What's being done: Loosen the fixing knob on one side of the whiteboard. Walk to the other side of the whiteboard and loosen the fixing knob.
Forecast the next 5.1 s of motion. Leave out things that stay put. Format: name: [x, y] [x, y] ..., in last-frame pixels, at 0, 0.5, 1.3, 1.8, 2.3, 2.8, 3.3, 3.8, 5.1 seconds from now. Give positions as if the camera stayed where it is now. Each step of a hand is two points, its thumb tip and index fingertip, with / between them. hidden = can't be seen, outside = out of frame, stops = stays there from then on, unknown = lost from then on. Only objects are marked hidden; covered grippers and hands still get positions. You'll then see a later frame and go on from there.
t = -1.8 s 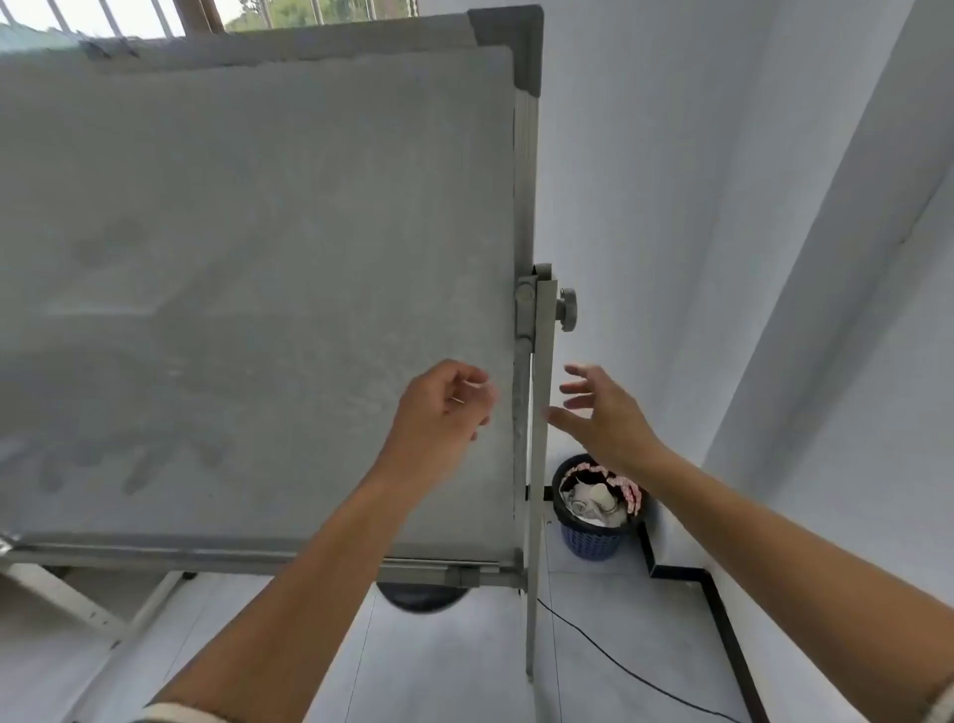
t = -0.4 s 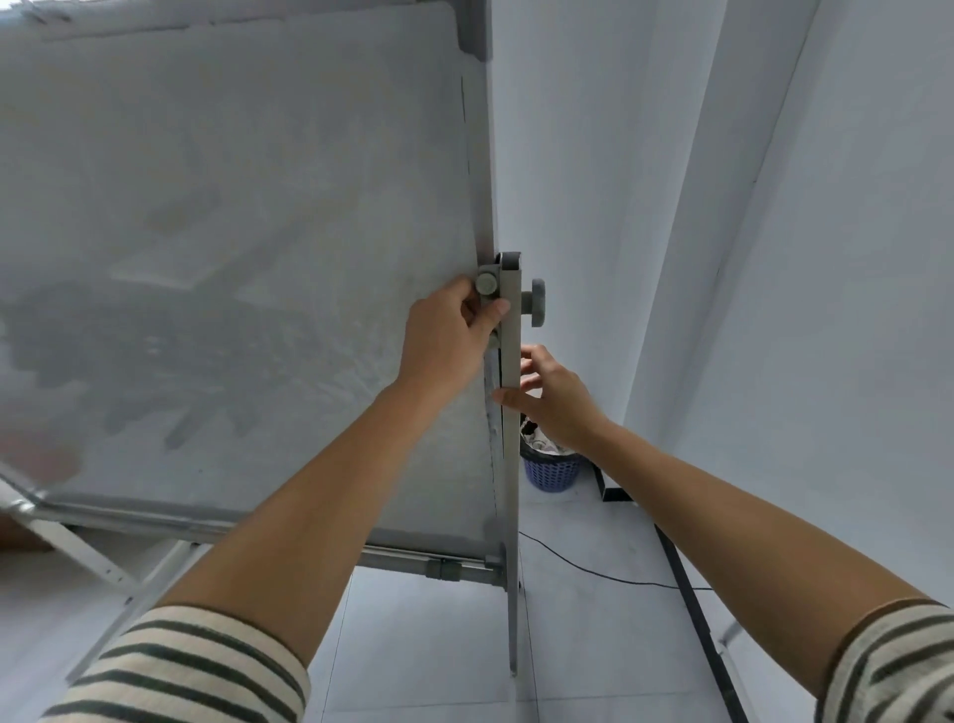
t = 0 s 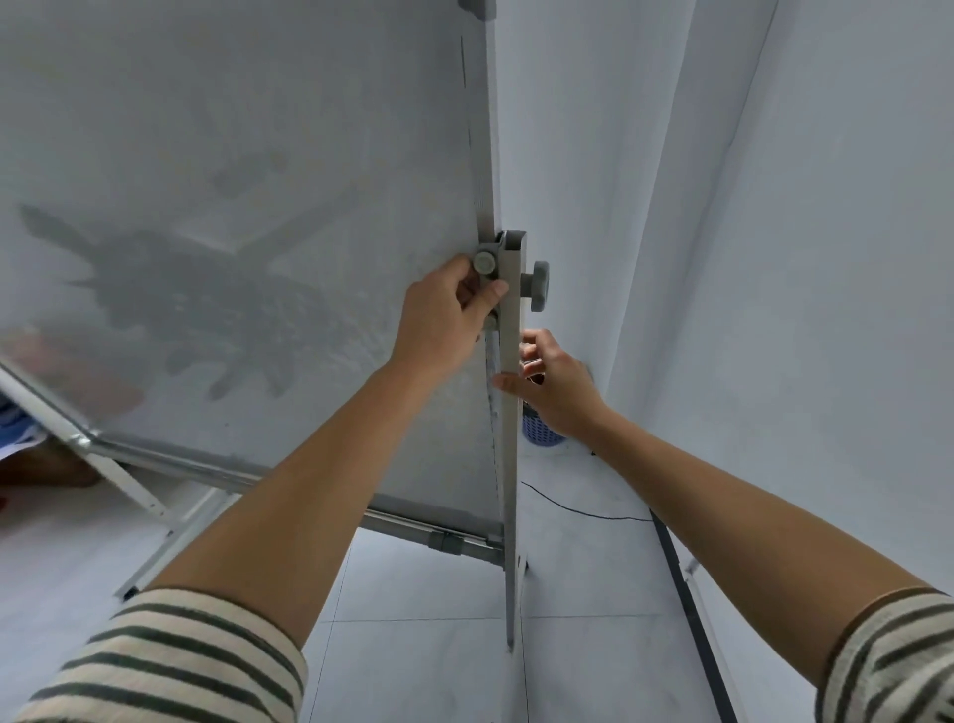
whiteboard on a wheeled stand: [253, 268] [73, 509] hidden hidden hidden hidden [594, 719] [594, 719] outside
left hand: [504, 282]/[493, 287] [595, 505]/[562, 487] unknown
right hand: [492, 377]/[510, 341] [553, 583]/[586, 519] unknown

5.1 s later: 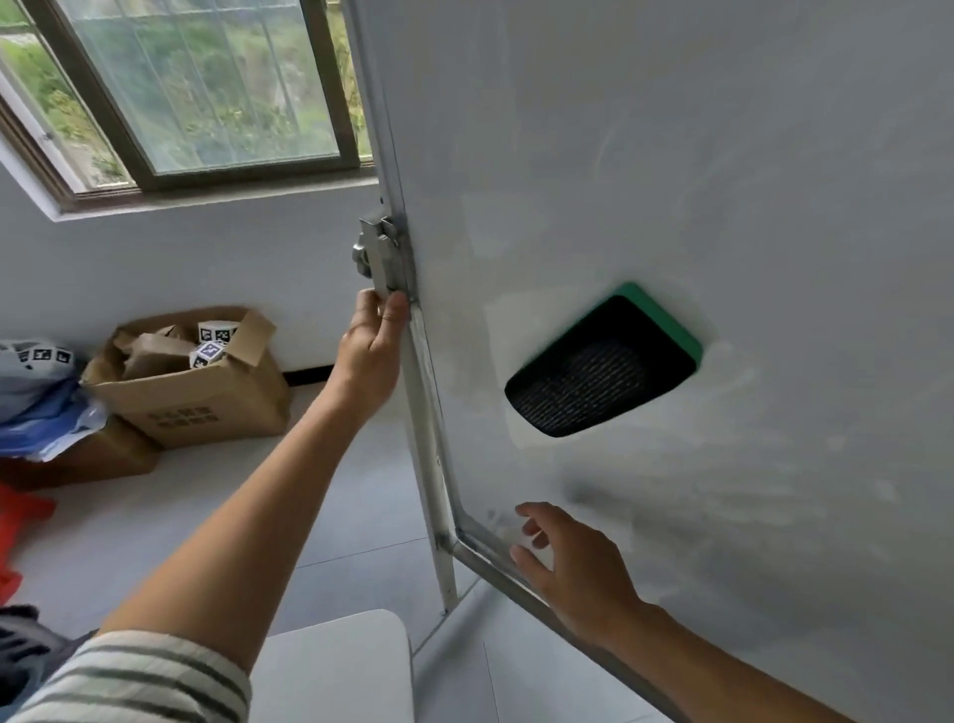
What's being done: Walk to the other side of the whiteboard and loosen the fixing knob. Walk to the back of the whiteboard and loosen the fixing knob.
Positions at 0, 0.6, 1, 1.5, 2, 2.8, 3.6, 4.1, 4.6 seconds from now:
whiteboard on a wheeled stand: [715, 328] [748, 241] [815, 229] [883, 216] outside outside stops
left hand: [397, 295]/[400, 319] [606, 213]/[608, 203] [688, 195]/[691, 193] [738, 202]/[743, 195] [822, 223]/[832, 200] [705, 379]/[700, 383] outside unknown
right hand: [510, 543]/[512, 505] [552, 368]/[569, 342] [617, 314]/[647, 304] [673, 276]/[687, 296] [754, 297]/[754, 313] [671, 495]/[672, 505] outside unknown

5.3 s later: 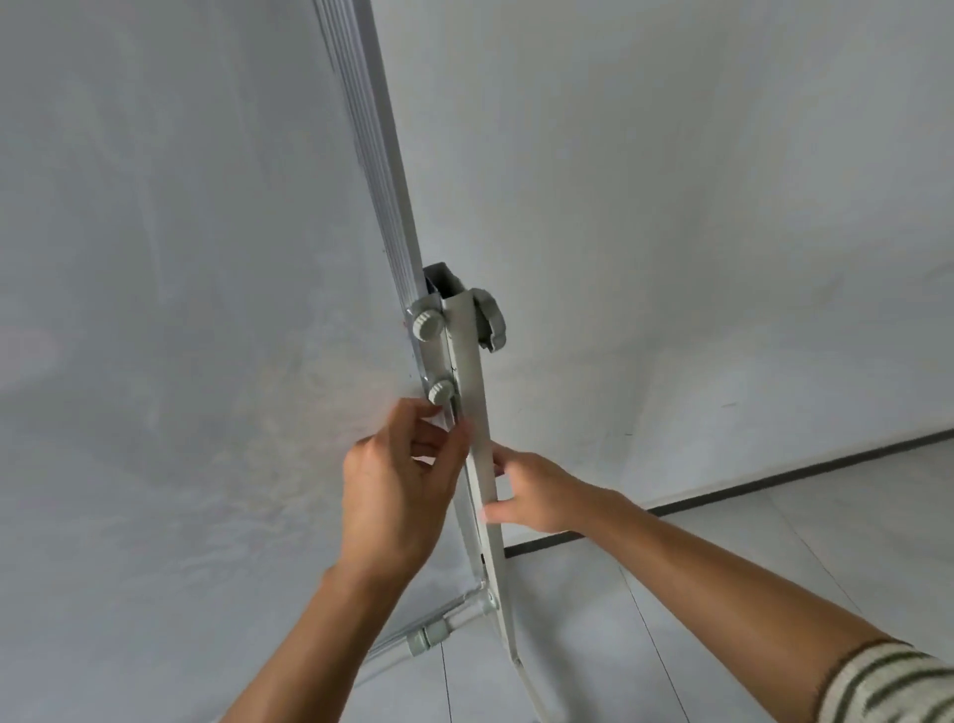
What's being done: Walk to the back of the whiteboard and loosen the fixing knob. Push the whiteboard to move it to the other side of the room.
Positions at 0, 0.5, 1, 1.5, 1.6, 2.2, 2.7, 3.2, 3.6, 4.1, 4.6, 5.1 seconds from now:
whiteboard on a wheeled stand: [209, 343] [96, 567] hidden outside outside outside outside outside outside outside outside outside
left hand: [464, 424]/[449, 418] [544, 487]/[512, 503] outside unknown
right hand: [481, 513]/[467, 460] [529, 601]/[514, 544] outside outside outside outside outside unknown

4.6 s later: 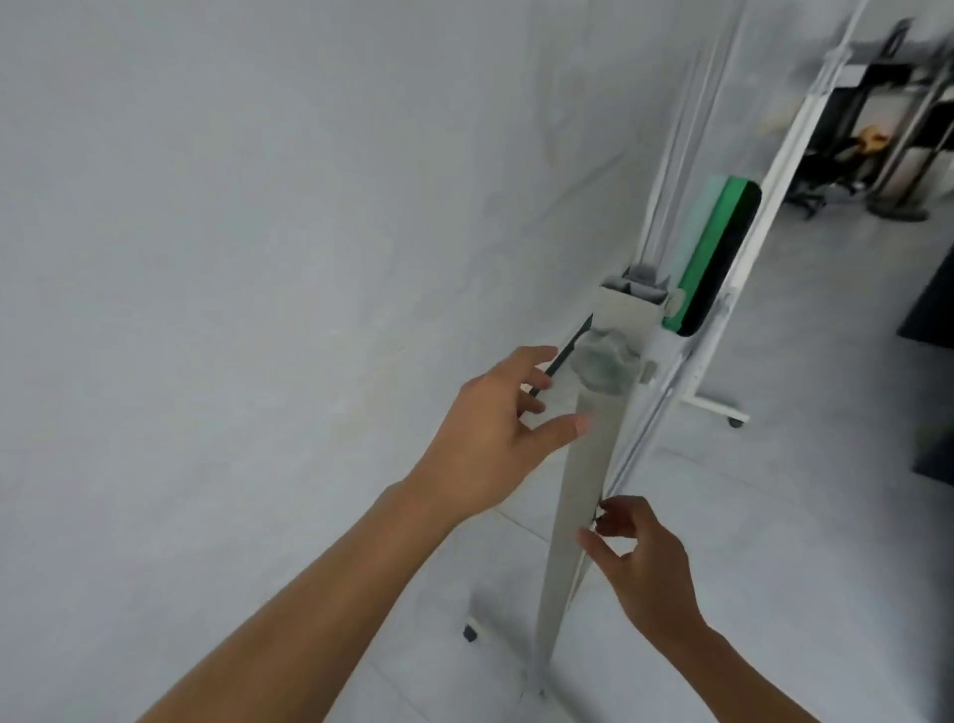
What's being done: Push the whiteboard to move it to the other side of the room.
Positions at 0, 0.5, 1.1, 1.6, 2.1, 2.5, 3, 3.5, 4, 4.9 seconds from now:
whiteboard on a wheeled stand: [715, 224] [706, 176] [723, 142] [815, 90] [892, 102] outside outside outside outside outside
left hand: [589, 416]/[563, 351] [624, 330]/[631, 303] [685, 237]/[681, 210] [771, 167]/[759, 155] [872, 177]/[846, 154] outside/[928, 151] outside outside outside outside
right hand: [575, 538]/[598, 519] [588, 468]/[599, 467] [622, 321]/[658, 330] [687, 290]/[714, 300] [758, 290]/[777, 299] [815, 288]/[843, 289] [926, 267]/[953, 269] [952, 230]/outside [952, 238]/outside [946, 305]/outside

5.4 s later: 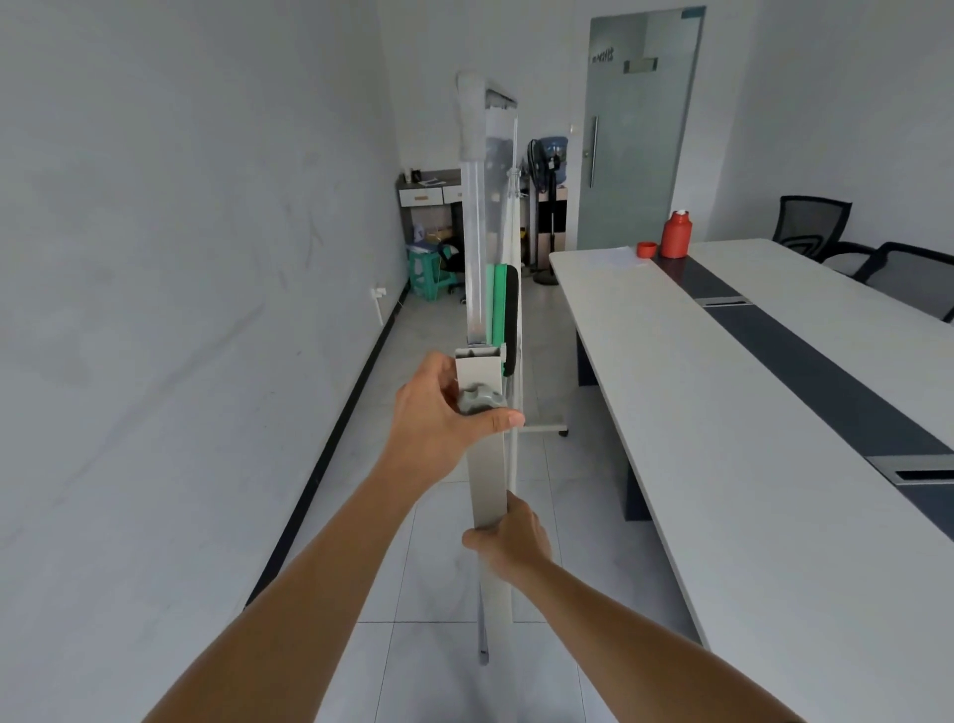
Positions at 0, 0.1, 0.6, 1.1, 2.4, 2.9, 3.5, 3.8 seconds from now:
whiteboard on a wheeled stand: [487, 298] [487, 289] [491, 239] [487, 214] [423, 177] [420, 166] [430, 161] [444, 156]
left hand: [523, 415]/[470, 387] [521, 393]/[470, 367] [523, 300]/[491, 286] [508, 251]/[487, 232] [424, 200]/[418, 185] [416, 187]/[415, 177] [420, 178]/[420, 168] [430, 170]/[429, 161]
right hand: [460, 537]/[480, 508] [460, 518]/[480, 494] [473, 412]/[491, 397] [478, 335]/[489, 336] [412, 246]/[425, 253] [409, 231]/[422, 238] [414, 215]/[424, 222] [425, 209]/[431, 213]

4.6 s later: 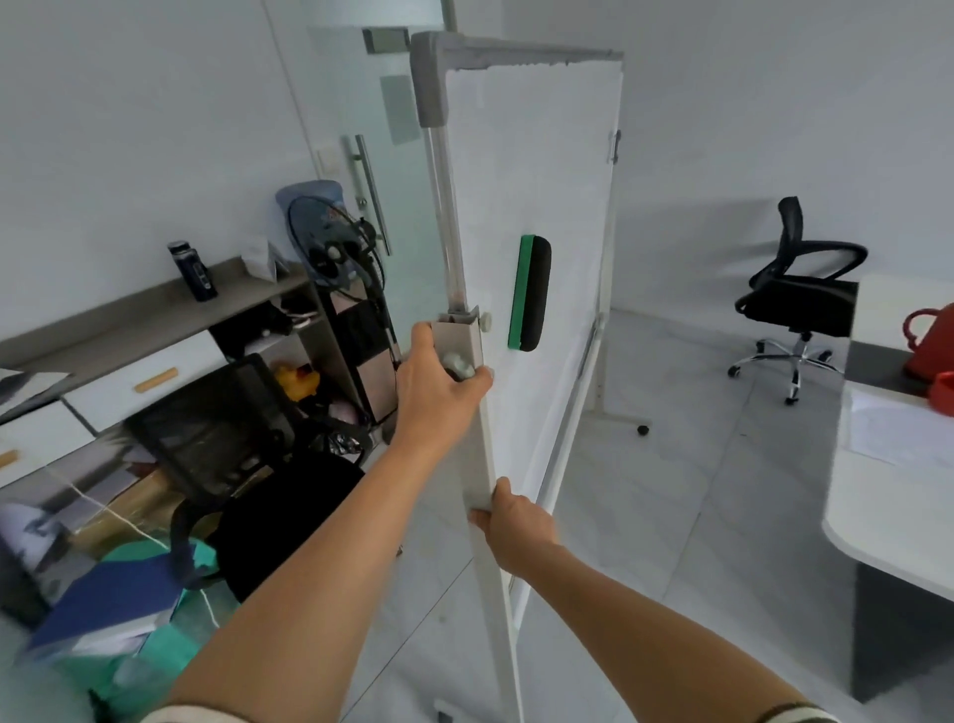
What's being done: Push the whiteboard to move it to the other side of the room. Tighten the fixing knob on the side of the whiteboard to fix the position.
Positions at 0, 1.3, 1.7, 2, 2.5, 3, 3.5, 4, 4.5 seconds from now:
whiteboard on a wheeled stand: [534, 276] [555, 196] [550, 193] [552, 191] [534, 228] stops
left hand: [491, 364]/[452, 338] [432, 207]/[424, 189] [419, 199]/[416, 184] [418, 200]/[415, 189] [421, 301]/[421, 298] [519, 339]/[519, 340] [597, 302]/[598, 299] [672, 239]/[672, 239] [729, 168]/[727, 169]
right hand: [475, 506]/[501, 507] [433, 282]/[443, 286] [423, 272]/[433, 276] [422, 270]/[433, 275] [472, 344]/[478, 351] [606, 372]/[607, 376] [705, 327]/[705, 329] [773, 268]/[772, 270] [772, 204]/[771, 207]

